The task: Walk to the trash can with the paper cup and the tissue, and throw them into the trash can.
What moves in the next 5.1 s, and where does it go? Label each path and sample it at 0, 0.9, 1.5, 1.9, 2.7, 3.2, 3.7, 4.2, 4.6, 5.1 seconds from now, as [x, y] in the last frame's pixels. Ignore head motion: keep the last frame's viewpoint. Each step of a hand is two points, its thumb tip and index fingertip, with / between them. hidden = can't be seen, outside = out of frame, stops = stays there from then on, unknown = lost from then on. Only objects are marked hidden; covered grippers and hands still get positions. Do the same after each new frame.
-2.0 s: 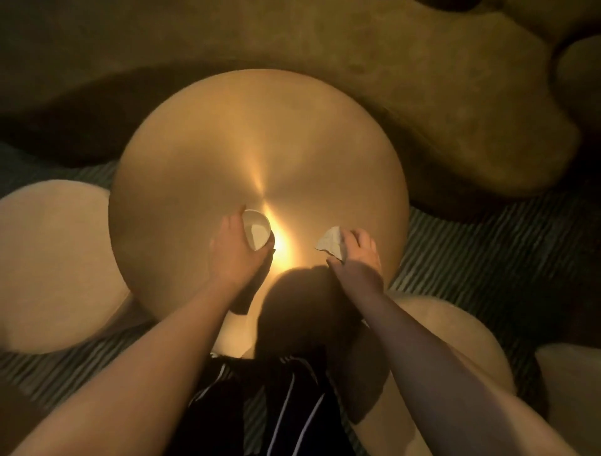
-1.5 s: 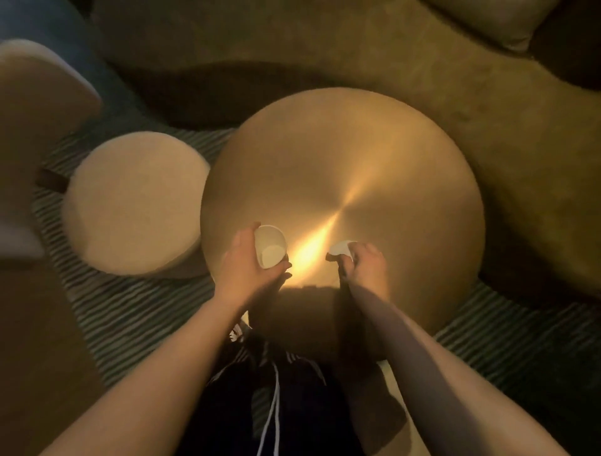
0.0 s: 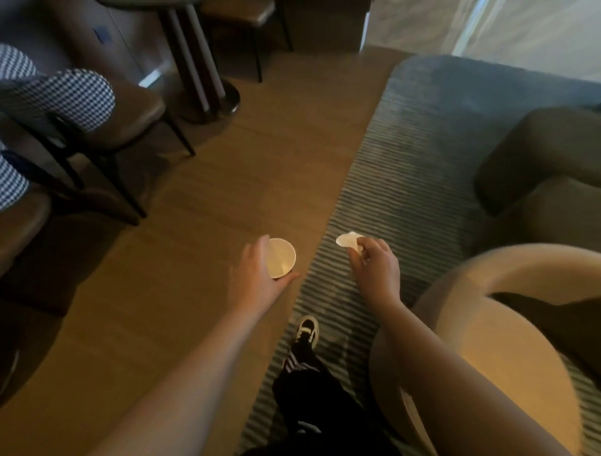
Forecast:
paper cup: [279, 258] [377, 48] outside outside outside outside outside outside outside outside
crumpled white tissue: [350, 242] [427, 104] [475, 53] [514, 16] outside outside outside outside outside outside
left hand: [299, 272]/[267, 236] [388, 52]/[375, 36] outside outside outside outside outside outside outside outside
right hand: [352, 249]/[355, 239] [433, 60]/[436, 61] [485, 5]/[489, 7] outside outside outside outside outside outside outside

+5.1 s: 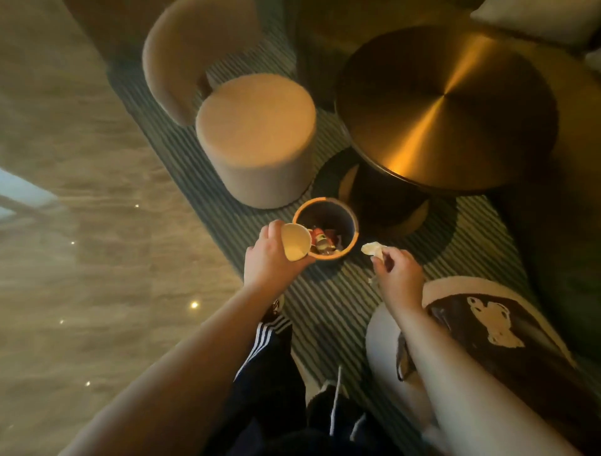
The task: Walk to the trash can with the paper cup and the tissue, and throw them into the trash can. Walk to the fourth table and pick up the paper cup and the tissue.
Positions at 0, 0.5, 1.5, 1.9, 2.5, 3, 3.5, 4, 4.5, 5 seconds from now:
paper cup: [295, 242] [313, 193] [321, 206] [327, 215] hidden hidden hidden hidden hidden hidden
crumpled white tissue: [373, 250] [355, 234] [334, 237] [334, 237] hidden hidden hidden hidden hidden hidden
left hand: [314, 256]/[285, 224] [321, 212]/[312, 186] [344, 190]/[346, 165] [399, 307]/[428, 278] outside outside outside outside unknown
right hand: [376, 257]/[378, 254] [349, 215]/[353, 215] [380, 226]/[400, 224] [420, 388]/[446, 403] outside outside unknown

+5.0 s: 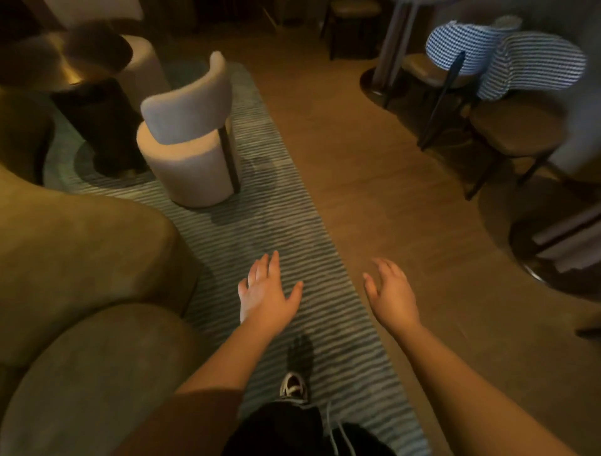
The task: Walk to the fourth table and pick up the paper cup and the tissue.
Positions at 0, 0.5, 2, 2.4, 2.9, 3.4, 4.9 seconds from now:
left hand: [300, 277]/[274, 247] [303, 131]/[283, 118] outside outside outside outside outside
right hand: [366, 275]/[372, 260] [344, 136]/[348, 133] outside outside outside outside outside

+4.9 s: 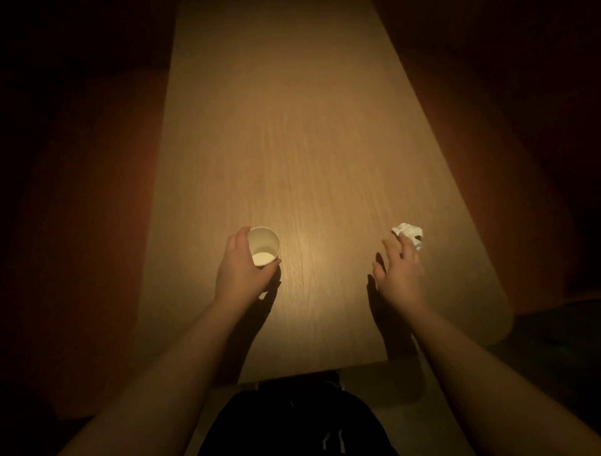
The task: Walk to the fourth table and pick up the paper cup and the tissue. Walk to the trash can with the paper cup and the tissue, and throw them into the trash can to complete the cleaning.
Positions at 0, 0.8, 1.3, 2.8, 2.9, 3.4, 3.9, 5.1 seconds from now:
paper cup: [264, 246] [351, 226] [429, 289] hidden hidden hidden hidden hidden
crumpled white tissue: [408, 234] [415, 254] [493, 358] hidden hidden hidden hidden hidden
left hand: [280, 256]/[247, 225] [365, 240]/[337, 200] [437, 316]/[433, 256] unknown
right hand: [376, 261]/[385, 238] [423, 257]/[421, 252] [495, 367]/[499, 359] unknown

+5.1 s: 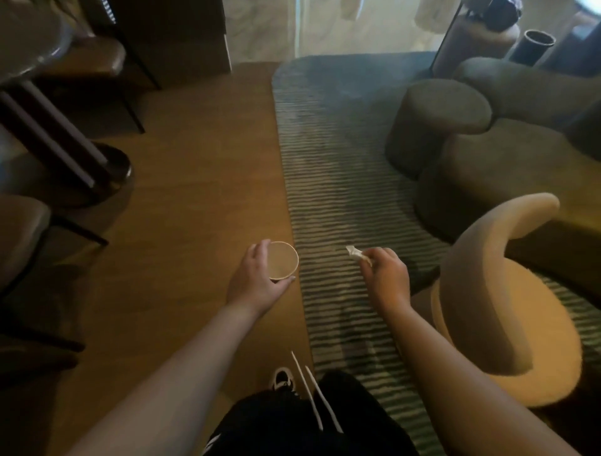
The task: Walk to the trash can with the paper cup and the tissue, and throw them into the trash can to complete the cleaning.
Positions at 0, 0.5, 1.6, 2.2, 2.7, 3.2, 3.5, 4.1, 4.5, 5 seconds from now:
paper cup: [282, 260] [305, 126] outside outside outside outside outside outside outside outside
crumpled white tissue: [357, 253] [354, 131] outside outside outside outside outside outside outside outside
left hand: [294, 276]/[269, 240] [314, 136]/[299, 115] outside outside outside outside outside outside outside outside
right hand: [361, 259]/[360, 255] [356, 133]/[356, 132] outside outside outside outside outside outside outside outside

